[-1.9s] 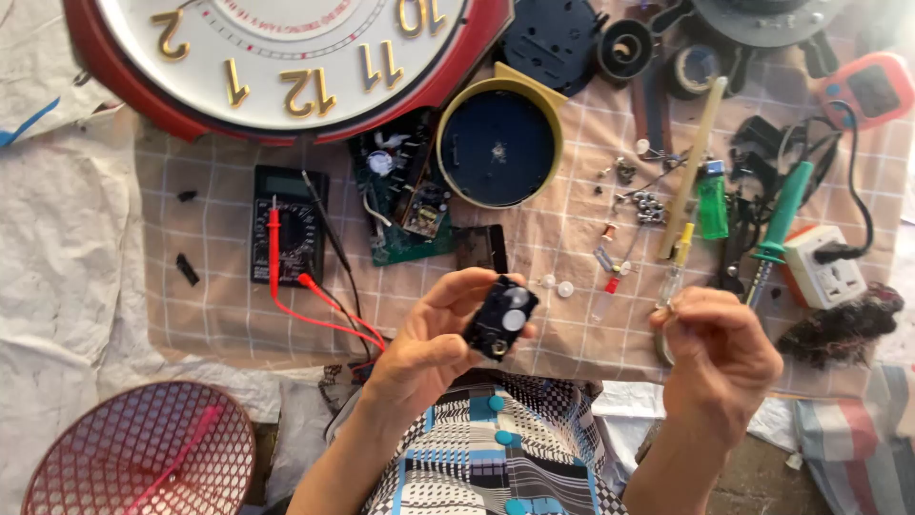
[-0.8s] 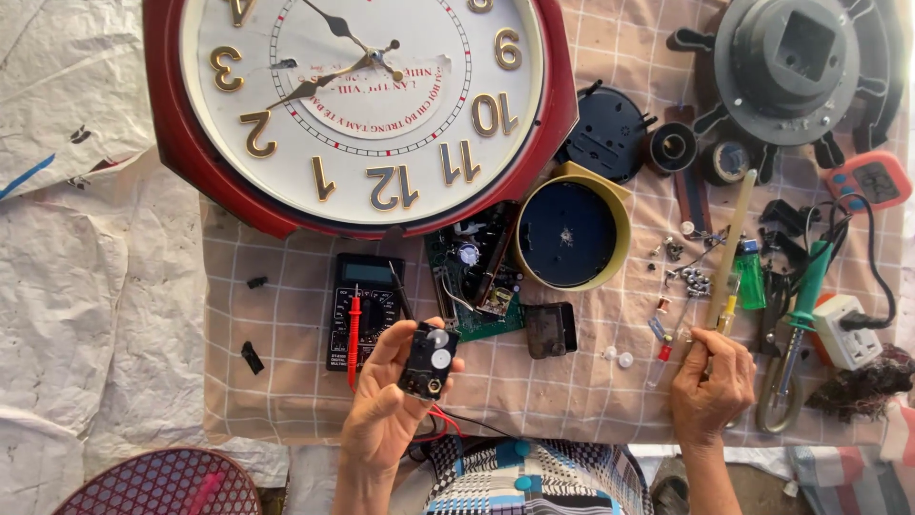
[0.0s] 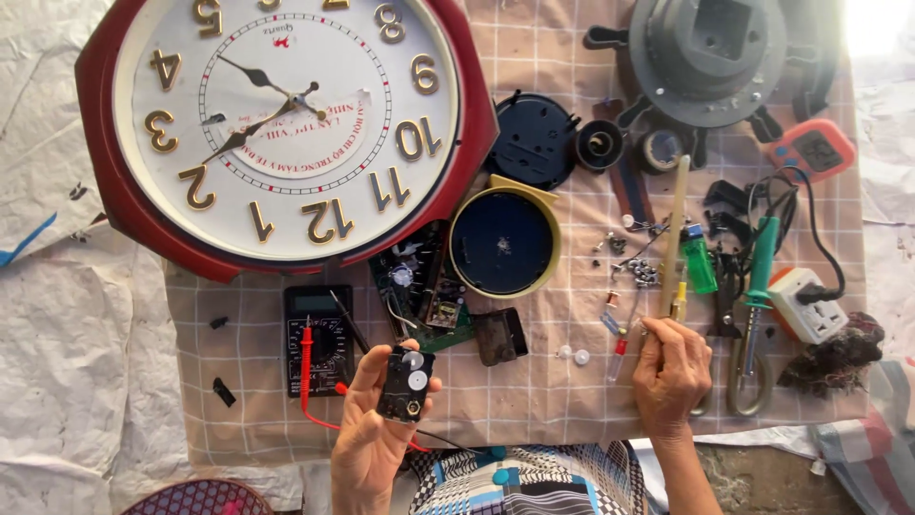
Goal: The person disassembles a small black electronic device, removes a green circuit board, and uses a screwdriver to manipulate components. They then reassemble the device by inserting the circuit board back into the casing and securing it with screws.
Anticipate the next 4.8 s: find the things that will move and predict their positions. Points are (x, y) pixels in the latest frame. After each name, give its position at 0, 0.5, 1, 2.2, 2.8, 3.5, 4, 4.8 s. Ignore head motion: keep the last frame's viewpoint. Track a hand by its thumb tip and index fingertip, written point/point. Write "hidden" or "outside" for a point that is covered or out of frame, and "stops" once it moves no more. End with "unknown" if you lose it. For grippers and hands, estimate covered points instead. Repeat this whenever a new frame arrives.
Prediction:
small black clock movement with white gears: (406, 383) (454, 399) (503, 425) (488, 471) (457, 481) (456, 471) (465, 476) (546, 445)
black ship-wheel clock housing: (712, 46) (712, 46) (701, 42) outside outside (674, 44) (662, 84) (662, 84)
left hand: (378, 414)/(390, 350) (429, 428)/(434, 360) (480, 466)/(482, 377) (459, 514)/(469, 420) outside/(437, 434) outside/(435, 426) outside/(446, 429) (510, 471)/(535, 391)
right hand: (656, 327)/(646, 321) (643, 340)/(644, 328) (715, 144)/(735, 131) outside/(913, 15) (802, 10)/(805, 36) (683, 87)/(690, 91) (694, 121)/(724, 129) (588, 486)/(578, 412)

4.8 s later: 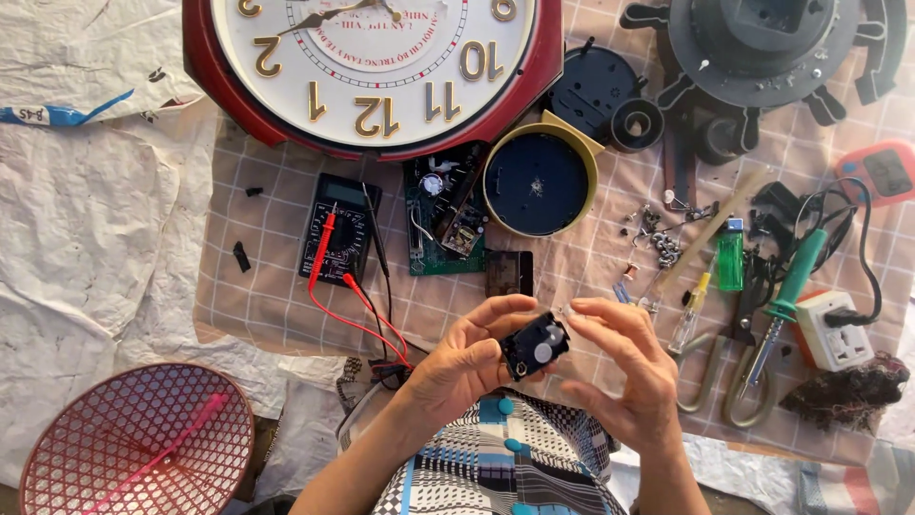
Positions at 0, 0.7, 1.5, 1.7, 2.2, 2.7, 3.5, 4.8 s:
small black clock movement with white gears: (535, 345) (544, 367) (540, 361) (542, 364) (548, 375) (589, 329) (629, 251) (635, 253)
dark translucent square cover: (509, 273) (509, 273) (509, 273) (509, 273) (509, 273) (509, 273) (512, 277) (541, 331)
left hand: (495, 348)/(536, 303) (509, 347)/(553, 320) (504, 346)/(549, 315) (513, 352)/(548, 321) (522, 361)/(553, 335) (538, 369)/(559, 344) (493, 305)/(507, 255) (533, 327)/(535, 309)
right hand: (565, 386)/(574, 320) (549, 384)/(554, 337) (547, 368)/(544, 350) (539, 382)/(543, 355) (543, 388)/(550, 369) (581, 345)/(596, 322) (616, 262)/(640, 237) (565, 336)/(554, 312)

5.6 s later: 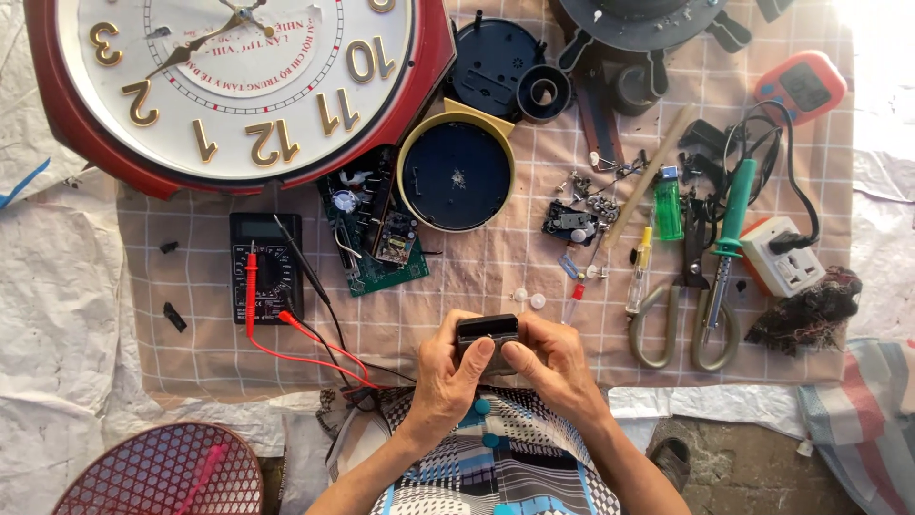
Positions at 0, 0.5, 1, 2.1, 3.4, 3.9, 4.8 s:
dark translucent square cover: (488, 340) (488, 329) (461, 301) (483, 270) stops
long pale glue stick: (646, 182) (646, 182) (646, 182) (650, 181) (460, 341) (415, 376) (462, 403)
left hand: (491, 342)/(490, 338) (493, 326)/(491, 330) (452, 308)/(443, 279) (470, 283)/(457, 255) (493, 354)/(503, 348) (433, 393)/(443, 392) (468, 436)/(489, 440)
right hand: (507, 346)/(502, 348) (504, 334)/(489, 328) (619, 315)/(619, 301) (607, 263)/(619, 238) (557, 364)/(544, 356) (475, 419)/(472, 409) (499, 477)/(509, 492)

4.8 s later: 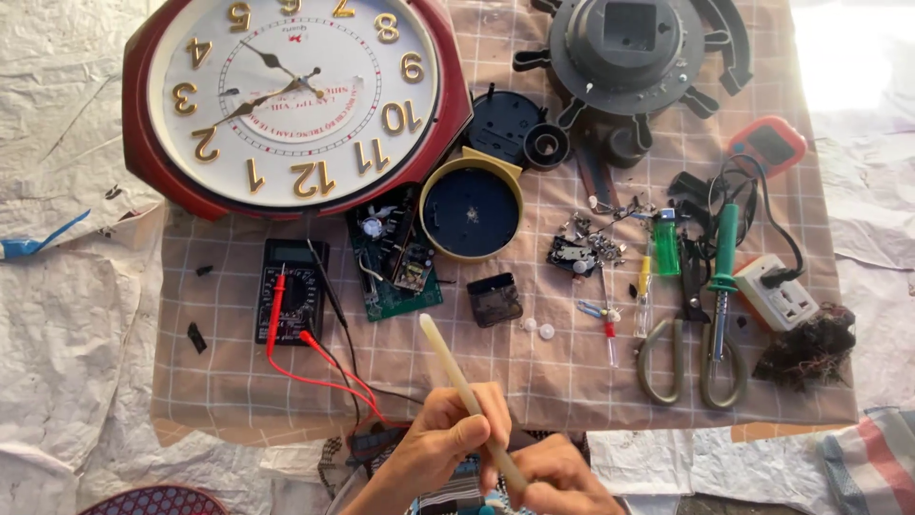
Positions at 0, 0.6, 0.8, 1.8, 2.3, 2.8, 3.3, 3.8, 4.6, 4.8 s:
long pale glue stick: (473, 405) (700, 184) (669, 156) (686, 146) stops
round dark blue back plate: (505, 129) (505, 129) (505, 129) (505, 129) (501, 133) (560, 87) (599, 184) (502, 199) stops
round yellow clock casing: (470, 209) (470, 209) (471, 206) (469, 205) (476, 218) (481, 224) (499, 208) stops
left hand: (481, 424)/(500, 441) (464, 277)/(466, 246) (459, 255)/(466, 239) (441, 249)/(450, 243) (460, 257)/(452, 254) (466, 264)/(454, 260) (475, 259)/(476, 234) (374, 292)/(377, 276) (410, 274)/(380, 255) (377, 264)/(358, 246)
right hand: (510, 489)/(520, 511) (686, 257)/(669, 256) (666, 190)/(669, 199) (545, 180)/(550, 153) (533, 114)/(539, 111) (611, 60)/(605, 60) (655, 170)/(651, 173) (537, 186)/(544, 175) (703, 342)/(697, 329) (719, 367)/(712, 356)

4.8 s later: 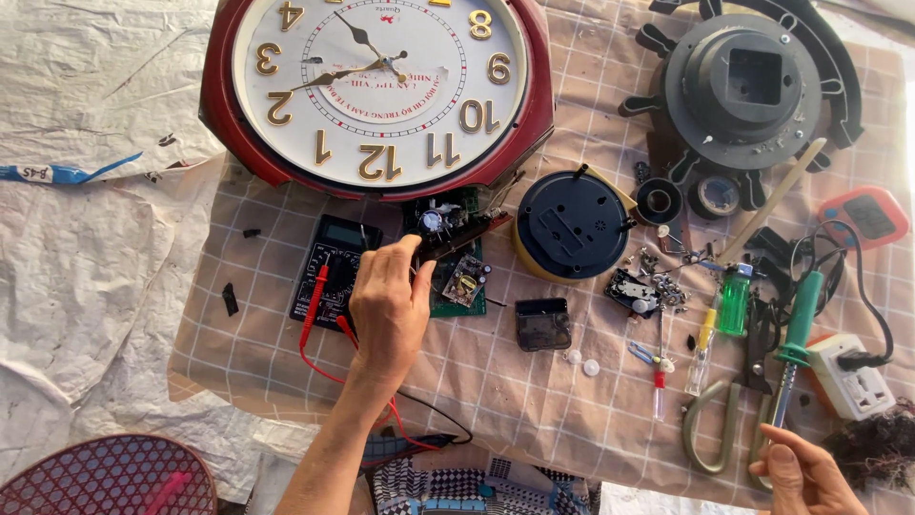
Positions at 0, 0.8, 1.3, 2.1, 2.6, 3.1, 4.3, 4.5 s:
small black clock movement with white gears: (633, 292) (633, 292) (633, 292) (633, 292) (633, 292) (633, 292) (608, 295) (599, 296)
narrow green circuit board: (463, 237) (461, 240) (554, 323) (510, 378) (434, 359) (435, 362) (527, 352) (524, 353)
left hand: (430, 262)/(417, 240) (426, 270)/(415, 263) (512, 361)/(510, 350) (518, 361)/(523, 314) (426, 327)/(452, 298) (427, 319)/(457, 298) (522, 297)/(559, 286) (523, 298)/(555, 285)
right hand: (780, 444)/(770, 430) (753, 458)/(747, 444) (586, 399)/(581, 351) (539, 412)/(517, 407) (738, 423)/(736, 412) (723, 349)/(715, 340) (597, 310)/(628, 288) (603, 314)/(630, 292)

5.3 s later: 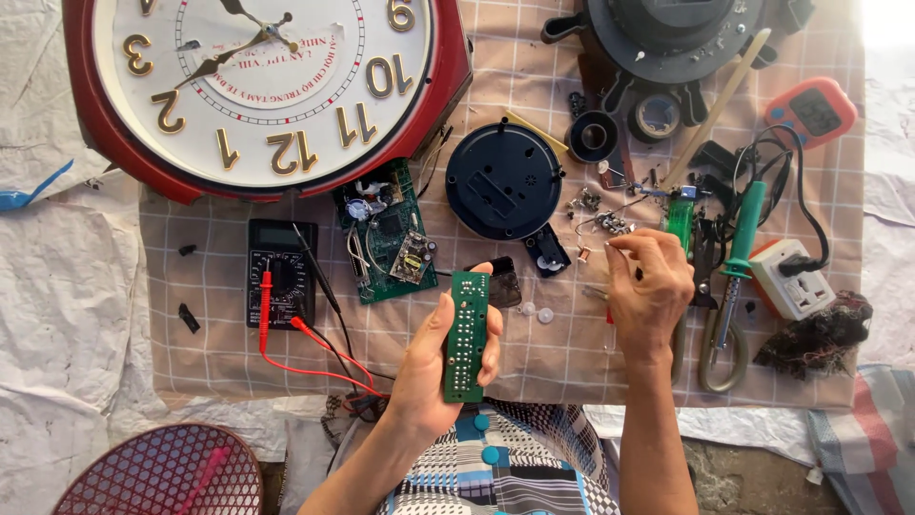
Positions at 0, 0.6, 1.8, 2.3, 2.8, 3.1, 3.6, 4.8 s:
narrow green circuit board: (466, 336) (471, 325) (523, 187) (515, 185) (517, 187) (515, 189) (522, 176) (452, 201)
left hand: (446, 297)/(488, 268) (449, 282)/(491, 253) (523, 172)/(553, 123) (510, 202)/(524, 167) (506, 191)/(515, 182) (501, 193)/(512, 183) (502, 180)/(520, 167) (439, 217)/(449, 195)
right hand: (608, 247)/(612, 247) (619, 247)/(629, 246) (629, 252)/(637, 256) (627, 254)/(635, 253) (624, 254)/(631, 256) (624, 255)/(632, 256) (624, 256)/(631, 256) (610, 248)/(622, 256)

